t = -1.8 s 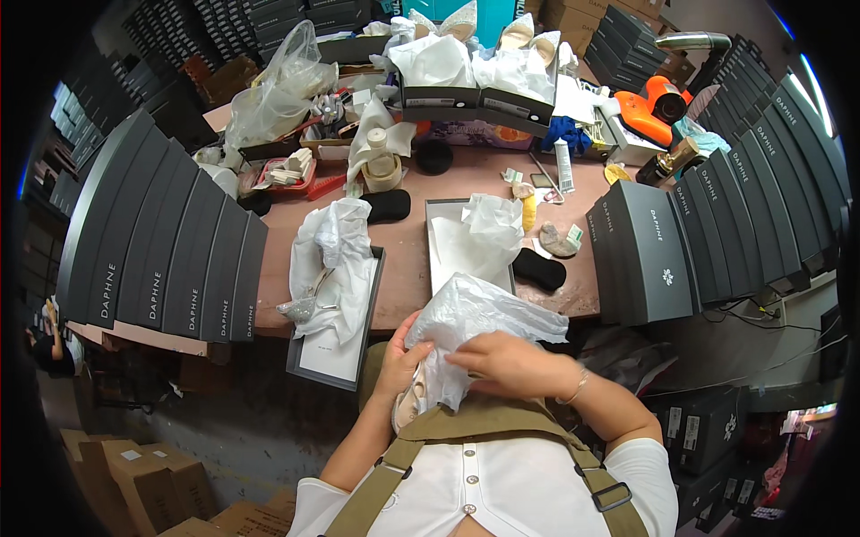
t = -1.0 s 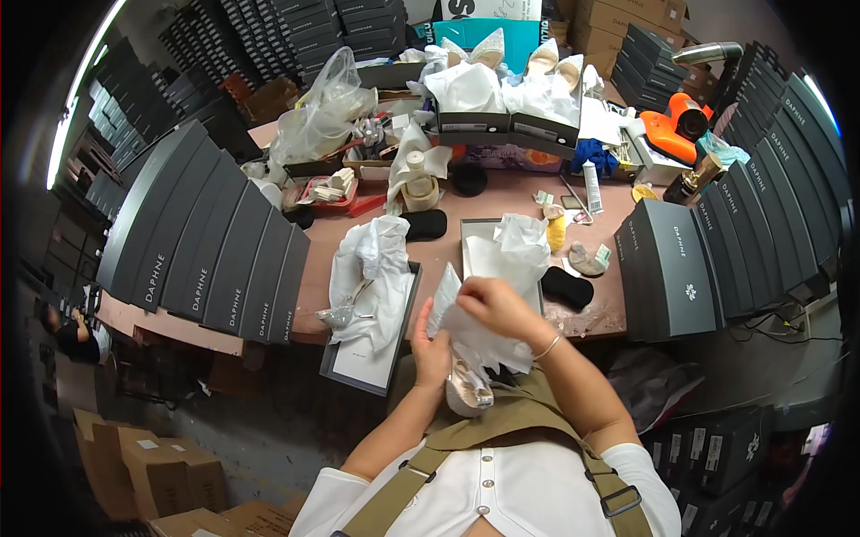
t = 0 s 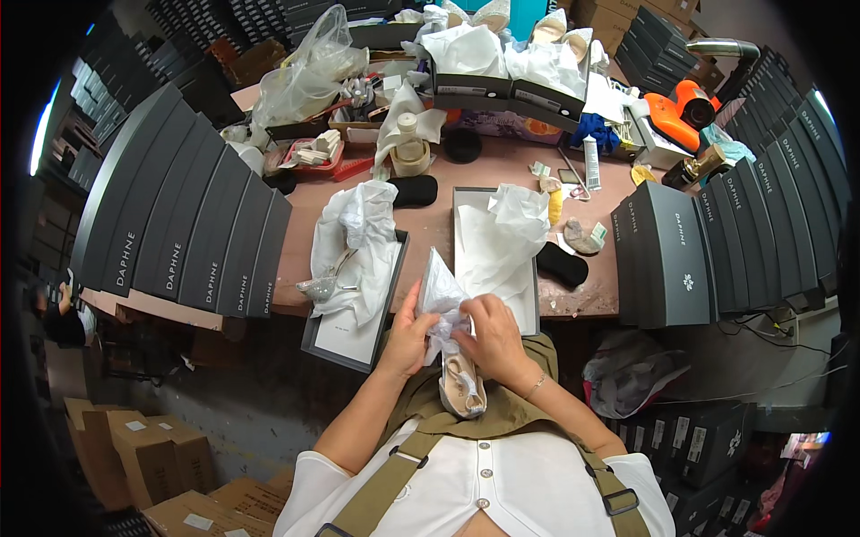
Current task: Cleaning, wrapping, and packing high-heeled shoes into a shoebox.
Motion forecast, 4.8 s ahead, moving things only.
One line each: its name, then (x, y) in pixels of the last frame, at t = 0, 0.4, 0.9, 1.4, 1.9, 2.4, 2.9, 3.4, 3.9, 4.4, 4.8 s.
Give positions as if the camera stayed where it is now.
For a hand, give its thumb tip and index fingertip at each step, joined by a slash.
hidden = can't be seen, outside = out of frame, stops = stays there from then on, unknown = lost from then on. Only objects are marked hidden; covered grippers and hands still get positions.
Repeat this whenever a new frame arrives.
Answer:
silver glitter high-heeled shoe: (454, 349) (463, 341) (466, 347) (461, 341) (476, 285) (474, 281) (468, 295) (481, 343) stops
silver glitter high-heeled shoe: (339, 262) (339, 262) (339, 262) (339, 262) (339, 262) (371, 260) (367, 252) stops
white tissue paper: (442, 302) (448, 287) (455, 293) (449, 286) (471, 241) (472, 241) (466, 240) (483, 287) (483, 285) (484, 286) (479, 290)
left hand: (438, 317)/(428, 280) (453, 318)/(425, 273) (454, 309)/(441, 276) (452, 303)/(443, 280) (331, 298)/(326, 282) (367, 278)/(382, 255) (467, 273)/(443, 231) (459, 317)/(467, 273) (469, 310)/(465, 276) (480, 309)/(475, 275) (477, 309)/(473, 275)
right hand: (463, 334)/(464, 304) (467, 306)/(468, 279) (484, 321)/(479, 283) (484, 319)/(475, 281) (500, 274)/(492, 253) (486, 300)/(475, 287) (491, 319)/(473, 296) (503, 307)/(501, 265) (505, 307)/(499, 262) (504, 312)/(498, 266) (502, 313)/(491, 268)

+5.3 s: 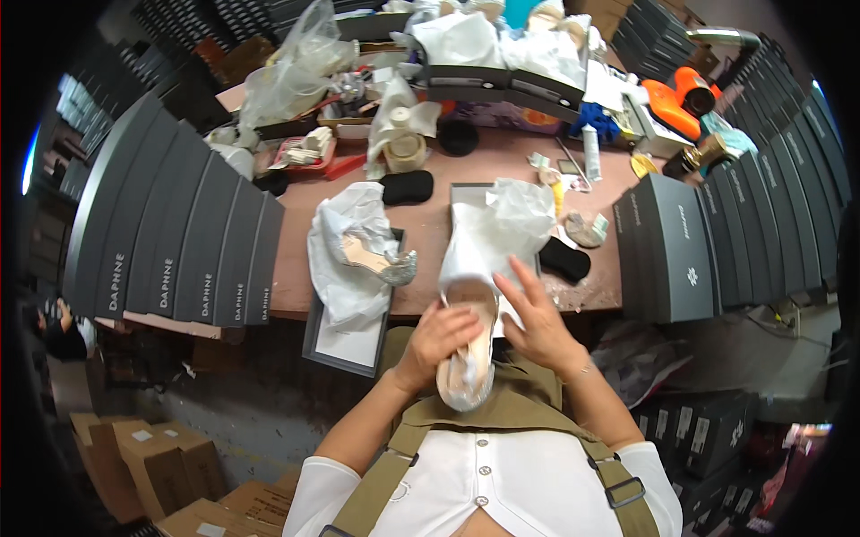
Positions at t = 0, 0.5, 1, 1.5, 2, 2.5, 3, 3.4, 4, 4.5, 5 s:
silver glitter high-heeled shoe: (466, 329) (518, 265) (503, 263) (496, 297) (505, 242) (505, 242) (505, 242) (501, 238) (487, 313) (438, 327) (458, 336)
silver glitter high-heeled shoe: (365, 255) (373, 256) (408, 265) (439, 301) (433, 285) (444, 292) (370, 263) (372, 269) stops
white tissue paper: (465, 258) (498, 311) (491, 330) (493, 358) (489, 290) hidden hidden hidden (471, 369) (393, 380) (421, 394)
black oval sponge: (564, 260) (564, 260) (564, 260) (564, 260) (558, 258) (477, 279) (485, 295) (521, 293) (507, 275) (534, 253) (496, 282)
left hand: (468, 349)/(481, 330) (367, 278)/(382, 250) (410, 274)/(418, 265) (438, 301)/(455, 296) (435, 299)/(437, 283) (446, 319)/(453, 302) (384, 269)/(378, 258) (481, 248)/(481, 226) (460, 296)/(457, 266) (436, 332)/(463, 316) (431, 340)/(463, 307)
right hand: (503, 321)/(493, 279) (506, 293)/(509, 277) (506, 282)/(494, 269) (505, 299)/(483, 283) (559, 262)/(563, 237) (498, 309)/(481, 291) (490, 320)/(485, 288) (521, 310)/(523, 284) (505, 292)/(508, 259) (545, 277)/(537, 240) (491, 315)/(483, 287)

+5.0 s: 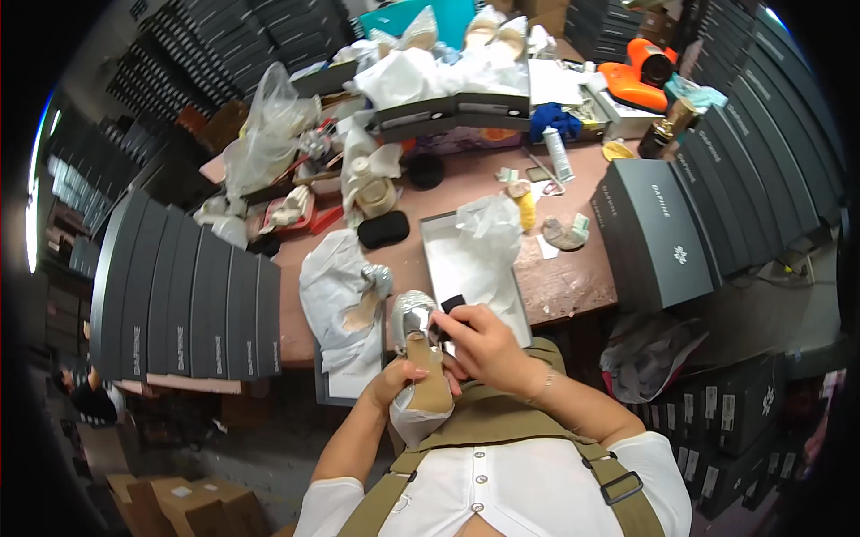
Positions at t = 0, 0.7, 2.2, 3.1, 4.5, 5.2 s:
silver glitter high-heeled shoe: (421, 365) (432, 328) (489, 316) (497, 330) hidden hidden
silver glitter high-heeled shoe: (360, 311) (360, 311) (360, 311) (360, 311) (392, 343) (465, 313)
white tissue paper: (417, 422) (379, 307) hidden hidden hidden hidden
white dust bag: (482, 244) (482, 244) (467, 248) (489, 269) (565, 266) (565, 266)
white dust bag: (337, 295) (337, 295) (337, 295) (337, 295) (337, 295) (355, 250)
black oval sponge: (456, 309) (528, 252) stops
left hand: (415, 371)/(447, 335) (456, 359)/(460, 345) (419, 312)/(416, 297) (501, 361)/(515, 343) (421, 365)/(430, 347) (323, 265)/(317, 264)
right hand: (467, 339)/(450, 315) (496, 385)/(459, 326) (527, 328)/(493, 312) (500, 325)/(480, 308) (451, 389)/(415, 323) (523, 373)/(474, 348)

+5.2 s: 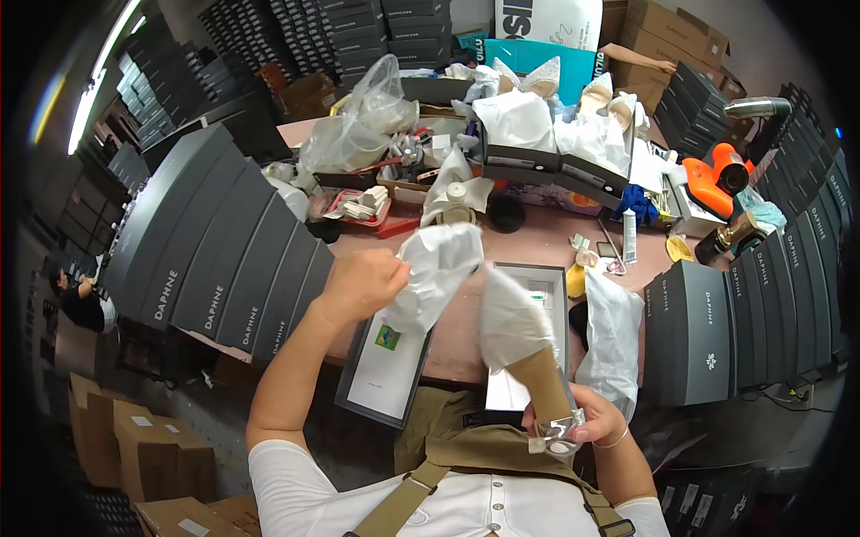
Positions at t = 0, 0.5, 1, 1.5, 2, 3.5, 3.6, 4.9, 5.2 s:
silver glitter high-heeled shoe: (535, 369) (511, 382) (527, 384) hidden hidden hidden hidden hidden hidden
white dust bag: (611, 336) (611, 336) (611, 336) (611, 336) (611, 336) (611, 336) (611, 336) (535, 327) (549, 327)
white dust bag: (433, 273) (459, 336) (504, 352) (519, 359) (425, 322) (509, 383) (507, 374) (502, 340) (502, 340)
left hand: (402, 277)/(395, 274) (410, 342)/(424, 322) (489, 429)/(518, 411) (527, 481)/(553, 463) (400, 348)/(401, 331) (514, 356)/(524, 351) (512, 366)/(520, 361) (540, 355)/(560, 351) (518, 309)/(505, 269)
right hand: (574, 435)/(529, 401) (554, 390)/(506, 379) (526, 391)/(509, 362) (520, 357)/(526, 325) (474, 437)/(467, 405) (519, 380)/(532, 352) (524, 371)/(538, 344) (548, 463)/(525, 449) (581, 396)/(604, 346)

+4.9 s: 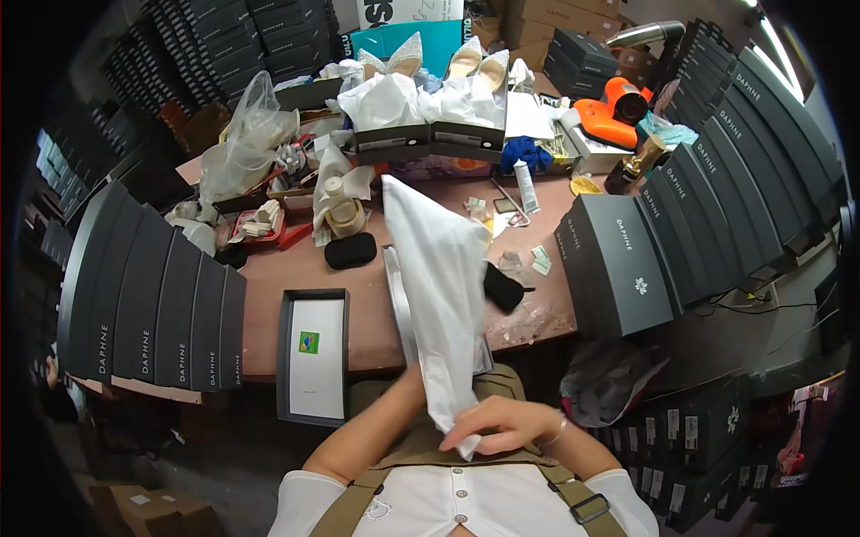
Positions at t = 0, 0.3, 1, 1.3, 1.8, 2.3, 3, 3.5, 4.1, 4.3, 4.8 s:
white dust bag: (439, 295) (457, 292) (430, 299) (455, 309) hidden hidden hidden hidden hidden hidden hidden
gray shoebox base: (433, 309) (433, 309) (433, 309) (455, 308) (423, 313) (621, 263) stops
gray DAPHNE shoebox lid: (313, 356) (313, 356) (315, 353) (399, 318) (431, 304) (636, 246) (664, 245) stops
gray shoebox base: (113, 289) (113, 289) (113, 289) (113, 289) (113, 289) (113, 289) (139, 293) (417, 340) (434, 314) stops
gray DAPHNE shoebox lid: (83, 278) (83, 278) (83, 278) (83, 278) (83, 278) (83, 278) (93, 264) (413, 327) (387, 307) (338, 352) (338, 354)
left hand: (450, 321)/(469, 313) (417, 281)/(397, 246) (349, 368)/(340, 360) (346, 354)/(339, 337) (397, 332)/(399, 327) (524, 402)/(545, 355) (77, 344)/(78, 320) (383, 381)/(385, 368) (316, 357)/(310, 327) (322, 360)/(297, 325) (437, 362)/(438, 343)
right hand: (479, 427)/(450, 417) (500, 352)/(513, 297) (437, 323)/(437, 293) (462, 324)/(470, 288) (446, 299)/(462, 298) (673, 245)/(668, 238) (152, 256)/(174, 244) (457, 370)/(462, 337) (418, 358)/(414, 338) (404, 359)/(397, 322) (446, 285)/(442, 254)

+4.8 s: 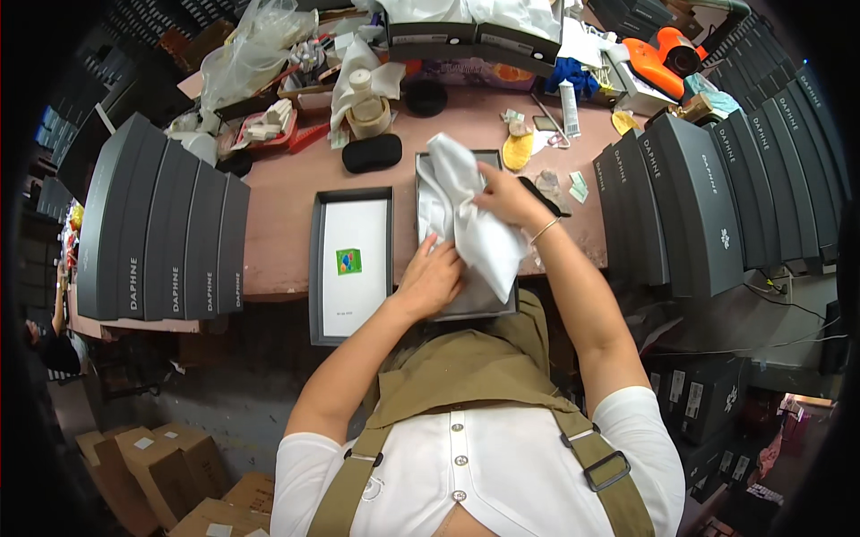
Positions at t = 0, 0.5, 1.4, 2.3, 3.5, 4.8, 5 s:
white dust bag: (474, 215) (552, 168) (368, 222) (438, 317) (320, 238) stops
silver glitter high-heeled shoe: hidden hidden hidden (509, 276) (432, 212) (427, 296) (429, 296)
white tissue paper: hidden hidden hidden hidden (372, 166) (415, 222) (452, 155)
left hand: (461, 283)/(464, 262) (448, 284)/(446, 281) (348, 279)/(397, 257) (393, 337)/(407, 292) (351, 249)/(379, 213) (402, 262)/(460, 273) (398, 264)/(456, 277)
right hand: (478, 199)/(475, 164) (549, 150)/(525, 138) (435, 302)/(437, 299) (520, 292)/(490, 244) (530, 265)/(502, 243) (454, 225)/(452, 217) (515, 152)/(516, 151)

